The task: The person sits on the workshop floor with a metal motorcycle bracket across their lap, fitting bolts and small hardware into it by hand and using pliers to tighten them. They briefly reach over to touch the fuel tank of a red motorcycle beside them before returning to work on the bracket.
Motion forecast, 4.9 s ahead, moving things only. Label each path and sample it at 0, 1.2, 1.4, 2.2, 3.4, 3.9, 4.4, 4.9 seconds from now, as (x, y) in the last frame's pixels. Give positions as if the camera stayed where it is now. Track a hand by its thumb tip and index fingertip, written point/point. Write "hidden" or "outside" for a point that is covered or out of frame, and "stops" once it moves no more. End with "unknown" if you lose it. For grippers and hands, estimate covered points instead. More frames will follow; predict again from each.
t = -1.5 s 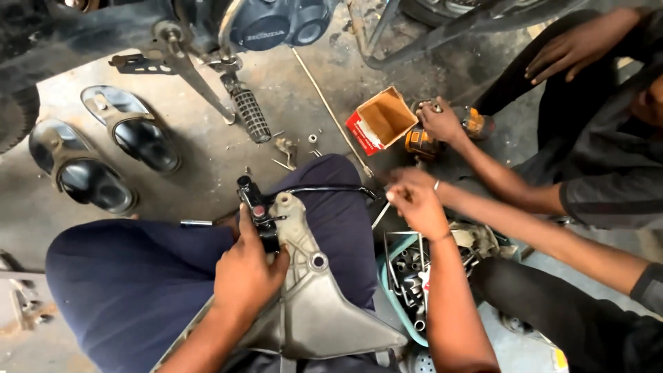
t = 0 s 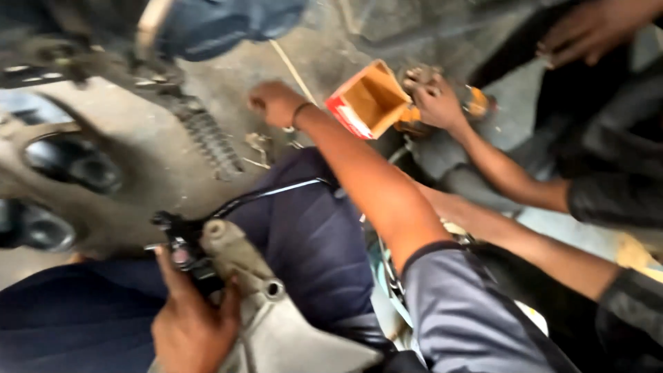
silver motorcycle bracket with black brake pedal: (264, 321) (247, 331) (246, 333) (257, 339) outside outside outside outside
small metal cotter pin: hidden hidden hidden hidden (173, 237) (167, 263) (161, 294) (155, 300)
left hand: (238, 280)/(159, 251) (223, 298)/(138, 282) (225, 294)/(145, 276) (213, 281)/(166, 257) (187, 305)/(138, 271) (144, 298)/(141, 270) (146, 295)/(146, 269) (147, 293)/(147, 268)
right hand: (272, 115)/(265, 110) (348, 169)/(346, 164) (363, 155)/(359, 150) (332, 181)/(328, 171) (215, 258)/(191, 245) (233, 283)/(225, 279) (181, 293)/(172, 293) (175, 300)/(163, 304)

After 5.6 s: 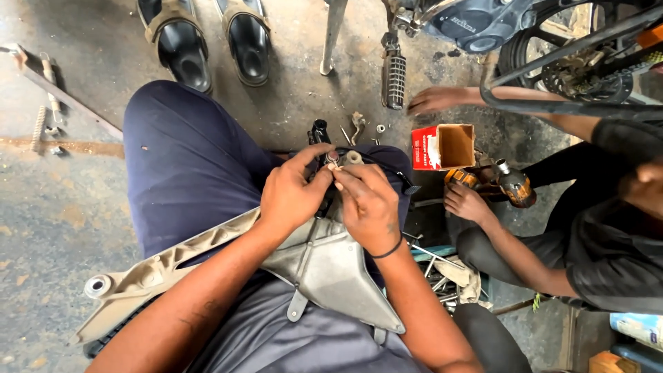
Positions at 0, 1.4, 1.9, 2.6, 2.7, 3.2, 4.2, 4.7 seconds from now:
silver motorcycle bracket with black brake pedal: (318, 257) (327, 259) (330, 257) (334, 265) (335, 264) (332, 260) (349, 275) (393, 258)
small metal cotter pin: (336, 166) (341, 174) (338, 174) (339, 175) (341, 176) (341, 176) (335, 184) hidden
left hand: (329, 169)/(329, 143) (334, 169)/(332, 158) (333, 168)/(335, 154) (337, 172)/(334, 163) (337, 173)/(334, 163) (336, 177)/(337, 160) (326, 190)/(331, 179) (316, 190)/(316, 182)
right hand: (342, 182)/(337, 171) (345, 181)/(348, 175) (345, 181)/(341, 193) (345, 183)/(344, 196) (346, 184)/(346, 197) (350, 183)/(352, 193) (332, 193)/(329, 198) (467, 233)/(463, 234)

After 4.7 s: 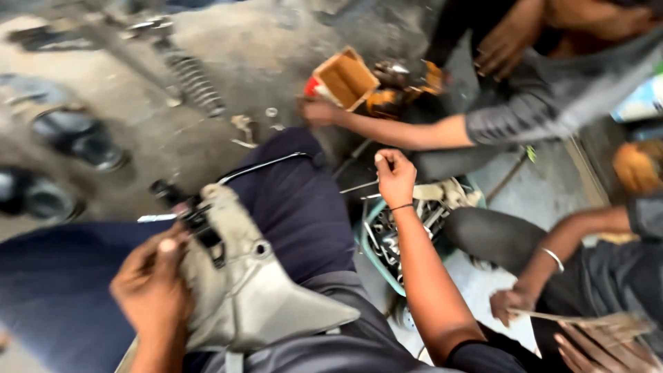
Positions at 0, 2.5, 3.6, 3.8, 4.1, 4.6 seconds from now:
green-handled needle-nose pliers: hidden hidden (331, 129) (379, 106) (374, 156) (209, 278)
left hand: (180, 241)/(183, 231) (120, 272)/(127, 275) (185, 244)/(189, 239) (194, 239)/(200, 234) (199, 241)/(205, 236) (193, 242)/(195, 237)
right hand: (377, 157)/(375, 159) (373, 227)/(372, 227) (332, 138)/(338, 139) (374, 140)/(365, 125) (390, 196)/(373, 197) (229, 312)/(239, 331)

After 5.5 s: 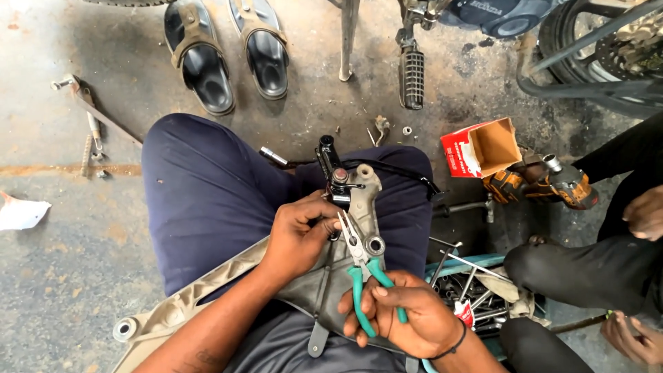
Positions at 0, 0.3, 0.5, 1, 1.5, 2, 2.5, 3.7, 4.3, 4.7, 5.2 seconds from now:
silver motorcycle bracket with black brake pedal: (334, 280) (334, 280) (334, 280) (334, 280) (334, 280) (334, 280) (334, 280) (338, 272) (340, 268) (339, 267) (335, 265)
green-handled needle-nose pliers: (362, 261) (362, 259) (363, 257) (358, 263) (355, 259) (514, 290) hidden hidden hidden hidden hidden
small metal cotter pin: (340, 216) (339, 214) (339, 213) (341, 216) (340, 211) (337, 204) (347, 199) (346, 188) stops
left hand: (340, 221)/(344, 218) (341, 223)/(344, 218) (340, 222)/(343, 219) (339, 224)/(338, 222) (339, 222)/(336, 222) (342, 215)/(343, 217) (348, 210)/(348, 210) (338, 201)/(341, 184) stops
right hand: (382, 286)/(370, 306) (379, 283)/(372, 304) (388, 267)/(374, 296) (382, 278)/(354, 301) (376, 271)/(346, 302) (488, 308)/(478, 297) (444, 267)/(455, 260) (350, 200)/(353, 196) (356, 194)/(358, 204) (345, 200)/(349, 202) (353, 197)/(352, 181)

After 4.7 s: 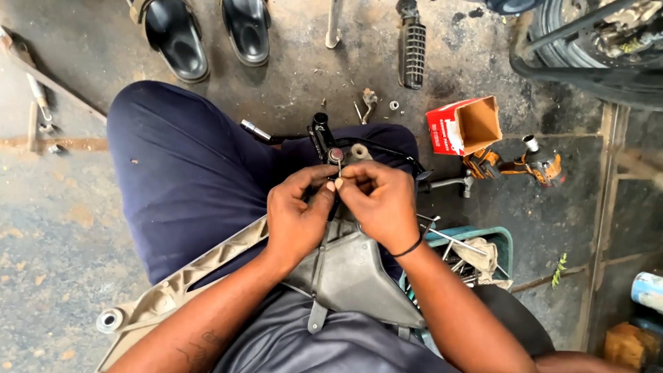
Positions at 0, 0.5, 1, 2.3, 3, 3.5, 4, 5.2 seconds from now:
silver motorcycle bracket with black brake pedal: (334, 257) (317, 252) (302, 250) (320, 265) (383, 264) (359, 271) (328, 268) (308, 265)
green-handled needle-nose pliers: hidden hidden hidden hidden (426, 288) (511, 279) (476, 288) (373, 215)
left hand: (330, 185)/(331, 168) (329, 184)/(332, 167) (328, 184)/(322, 153) (330, 189)/(306, 149) (331, 178)/(308, 164) (330, 182)/(297, 155) (336, 196)/(300, 186) (328, 202)/(301, 181)
right hand: (339, 184)/(343, 186) (347, 180)/(347, 163) (352, 177)/(346, 160) (391, 179)/(398, 162) (413, 289)/(433, 286) (492, 294)/(489, 285) (482, 309)/(466, 309) (386, 201)/(388, 196)

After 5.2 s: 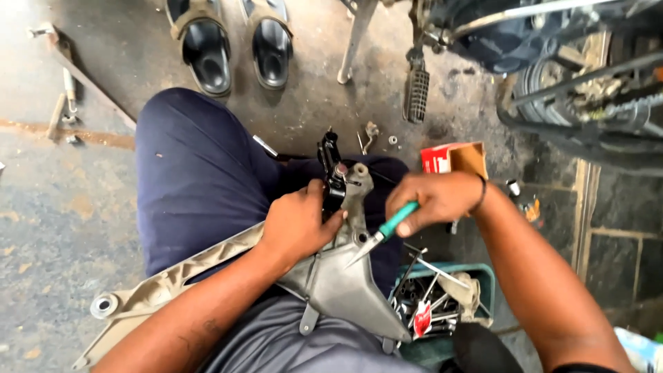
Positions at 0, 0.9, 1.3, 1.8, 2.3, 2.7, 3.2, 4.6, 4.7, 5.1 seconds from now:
silver motorcycle bracket with black brake pedal: (328, 265) (328, 270) (327, 271) (332, 258) (318, 256) (317, 269) (308, 274) (322, 260) (325, 267) (322, 270)
green-handled needle-nose pliers: (381, 234) (411, 180) (375, 164) (462, 215) (433, 231) (414, 242) (355, 249) (368, 243) (369, 246) (420, 233)
left hand: (341, 219)/(318, 197) (349, 215)/(318, 203) (346, 214)/(321, 198) (352, 207)/(320, 188) (337, 212)/(305, 189) (355, 217)/(300, 207) (349, 217)/(302, 207) (339, 216)/(307, 188) (339, 217)/(308, 189) (357, 227)/(305, 206)
right hand: (395, 221)/(396, 219) (414, 199)/(398, 203) (399, 216)/(397, 221) (457, 241)/(423, 231) (422, 252)/(415, 239) (404, 262)/(404, 249) (388, 270)/(362, 314) (359, 258)/(370, 259) (363, 259)/(375, 265) (416, 260)/(424, 250)

